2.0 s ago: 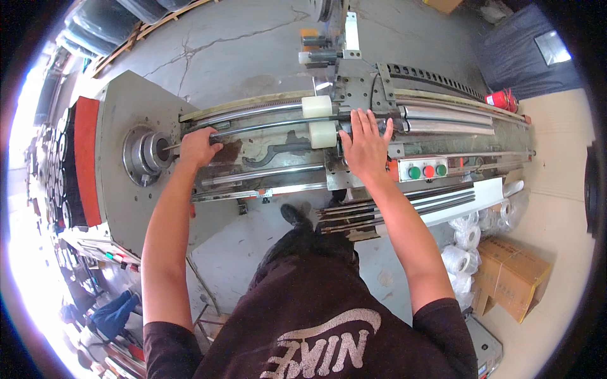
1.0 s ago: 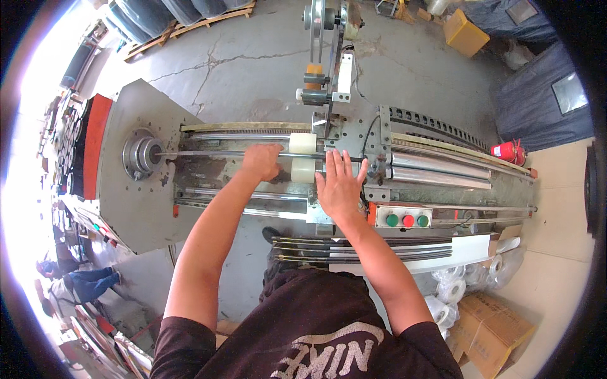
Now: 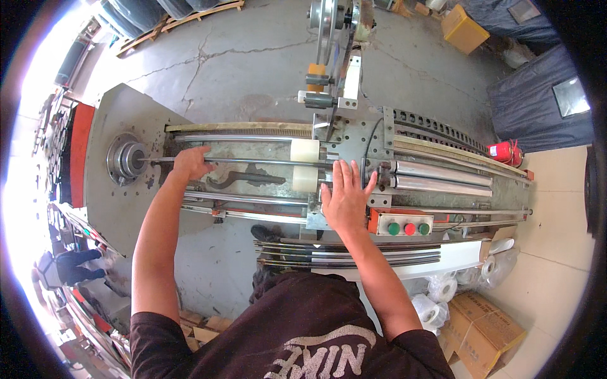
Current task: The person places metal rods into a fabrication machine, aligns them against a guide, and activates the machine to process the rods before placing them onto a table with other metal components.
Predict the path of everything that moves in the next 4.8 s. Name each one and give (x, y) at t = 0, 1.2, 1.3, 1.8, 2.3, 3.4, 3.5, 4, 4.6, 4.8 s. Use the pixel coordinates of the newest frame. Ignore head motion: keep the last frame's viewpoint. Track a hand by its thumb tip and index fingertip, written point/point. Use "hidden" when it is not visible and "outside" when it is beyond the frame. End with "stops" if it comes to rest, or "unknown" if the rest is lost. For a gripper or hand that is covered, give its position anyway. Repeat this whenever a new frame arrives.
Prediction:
dark tape-wrapped metal rod: (245, 161) (229, 163) (227, 164) (223, 162) (233, 156) (234, 143) stops
small piece of tape: hidden hidden hidden hidden hidden hidden hidden (316, 176) (306, 152) (307, 152)
left hand: (212, 169)/(208, 150) (292, 187)/(293, 164) (291, 187)/(294, 161) (290, 184)/(294, 156) (289, 178)/(293, 148) (306, 147)/(302, 123) (306, 145)/(302, 123) (306, 139)/(295, 142) (307, 140)/(302, 143) (306, 141)/(301, 146)
right hand: (325, 186)/(339, 164) (317, 135)/(319, 139) (318, 128)/(316, 133) (329, 165)/(319, 169) (347, 226)/(347, 218) (349, 201)/(346, 190) (348, 202)/(351, 192) (314, 182)/(321, 176) (306, 158)/(311, 155) (306, 159)/(311, 157)

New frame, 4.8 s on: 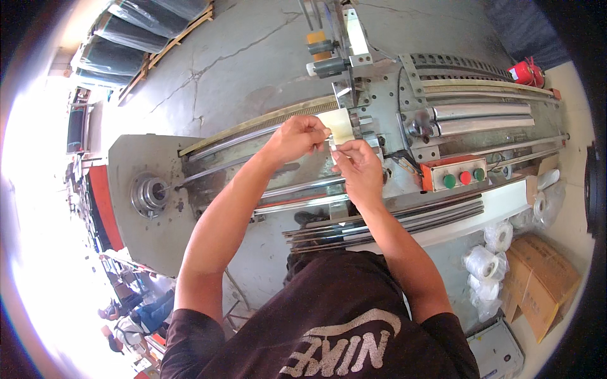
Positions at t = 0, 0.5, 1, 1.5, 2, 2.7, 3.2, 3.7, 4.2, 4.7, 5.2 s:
dark tape-wrapped metal rod: (250, 158) (248, 159) (245, 160) (245, 160) (244, 162) (252, 154) (252, 159) (249, 169) (254, 166) (293, 180) (383, 231)
small piece of tape: (333, 145) (334, 133) (338, 151) (334, 137) (330, 123) hidden hidden hidden hidden hidden hidden
left hand: (328, 133)/(325, 140) (327, 133)/(326, 138) (325, 130)/(319, 128) (325, 131)/(318, 128) (321, 131)/(314, 130) (322, 136)/(320, 133) (322, 147)/(317, 140) (324, 160)/(321, 150) (251, 173)/(244, 151) (212, 199)/(212, 192) (323, 246)/(322, 242)
right hand: (335, 154)/(339, 149) (341, 137)/(342, 131) (349, 147)/(344, 152) (349, 124)/(343, 128) (342, 113)/(333, 108) (297, 287)/(294, 283) (388, 184)/(389, 175) (353, 219)/(351, 211) (293, 151)/(289, 161) (416, 156)/(408, 152) (473, 200)/(469, 205)

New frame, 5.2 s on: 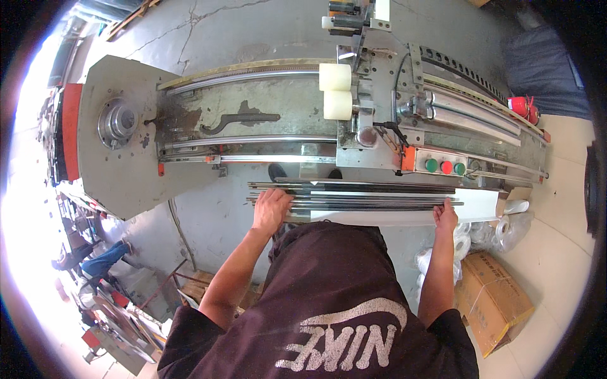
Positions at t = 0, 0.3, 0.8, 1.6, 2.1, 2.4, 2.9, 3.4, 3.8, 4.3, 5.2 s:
dark tapered metal rod: hidden hidden (354, 197) (359, 196) (405, 118) (404, 107) (398, 102) (399, 103) (395, 110) stops
clear wrapping film strip: hidden hidden hidden hidden hidden hidden hidden (328, 68) (310, 67) (307, 79) (332, 76)
left hand: (290, 204)/(290, 200) (281, 197)/(270, 186) (247, 182)/(252, 184) (233, 189)/(237, 191) (254, 121)/(258, 123) (270, 105)/(272, 105) (274, 95)/(272, 91) (328, 65)/(319, 62) (302, 82)/(301, 86) (296, 106)/(295, 111) (326, 117)/(326, 120)
right hand: (448, 196)/(442, 200) (439, 194)/(434, 202) (397, 195)/(399, 198) (317, 200)/(318, 194) (362, 121)/(363, 109) (367, 110)/(366, 97) (362, 107)/(364, 97) (357, 110)/(358, 98) (360, 118)/(361, 102) (361, 121)/(362, 108) (361, 121)/(362, 108)

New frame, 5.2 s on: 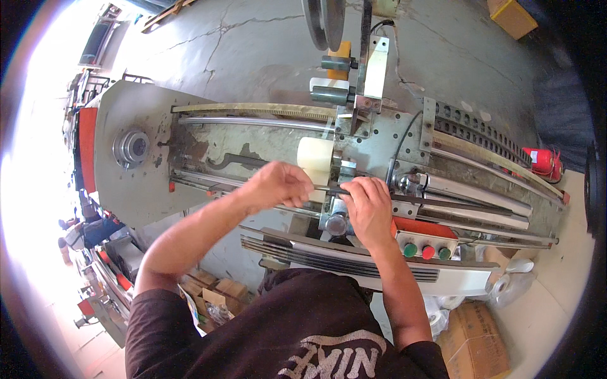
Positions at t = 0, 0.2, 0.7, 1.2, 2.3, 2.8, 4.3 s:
dark tapered metal rod: (384, 196) (383, 193) (383, 195) (384, 196) (381, 192) (377, 188) (398, 178)
left hand: (309, 190)/(310, 191) (313, 200)/(313, 196) (311, 196)/(309, 181) (309, 196)/(312, 156) (281, 177)/(277, 174) (281, 179)/(280, 172) (320, 192)/(322, 160)
right hand: (344, 198)/(346, 186) (344, 196)/(346, 184) (346, 199)/(347, 186) (346, 198)/(347, 187) (351, 194)/(354, 184) (357, 190)/(361, 175) (423, 252)/(439, 238)

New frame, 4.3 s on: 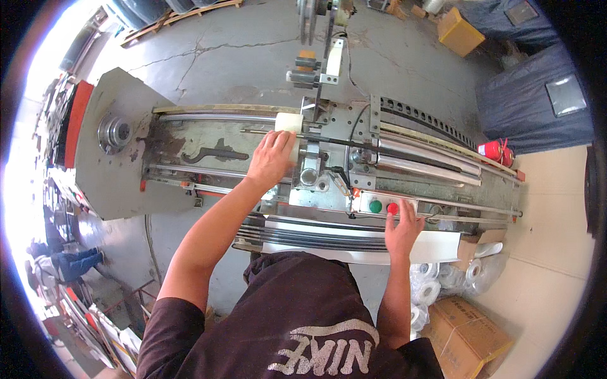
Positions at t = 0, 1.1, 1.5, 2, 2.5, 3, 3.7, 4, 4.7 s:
dark tapered metal rod: (356, 145) (308, 138) (242, 127) (235, 124) (227, 121) (226, 122) (236, 123) (238, 123) (241, 124)
left hand: (291, 165)/(294, 133) (263, 161)/(267, 129) (184, 150)/(183, 121) (176, 147)/(173, 119) (177, 145)/(171, 119) (168, 138)/(166, 118) (173, 130)/(173, 113) (172, 133)/(175, 116) (169, 132)/(173, 125)
right hand: (389, 215)/(401, 200) (292, 163)/(306, 136) (232, 216)/(233, 192) (245, 159)/(261, 131) (263, 141)/(278, 114) (260, 145)/(273, 116) (260, 148)/(274, 120) (264, 149)/(279, 123) unknown

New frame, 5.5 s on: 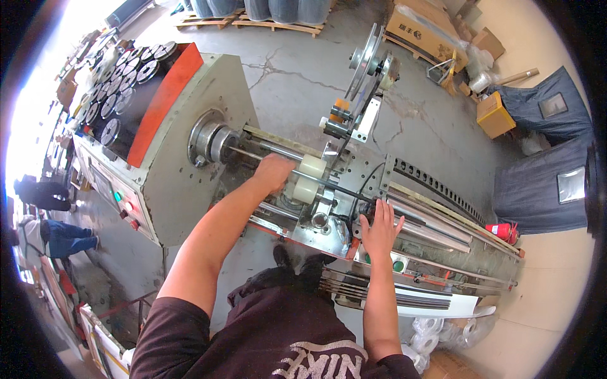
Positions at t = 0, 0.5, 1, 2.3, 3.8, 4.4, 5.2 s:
dark tapered metal rod: (334, 187) (322, 182) (316, 181) (309, 172) (274, 159) (264, 155) (260, 157)
left hand: (281, 179)/(287, 171) (261, 172)/(266, 156) (269, 178)/(277, 165) (246, 164)/(251, 146) (223, 152)/(225, 138) (280, 175)/(285, 158) (243, 162)/(246, 147)
right hand: (363, 218)/(380, 202) (355, 215)/(373, 199) (335, 208)/(353, 192) (318, 191)/(337, 180) (328, 194)/(345, 180) (320, 193)/(337, 177) (323, 196)/(337, 181)

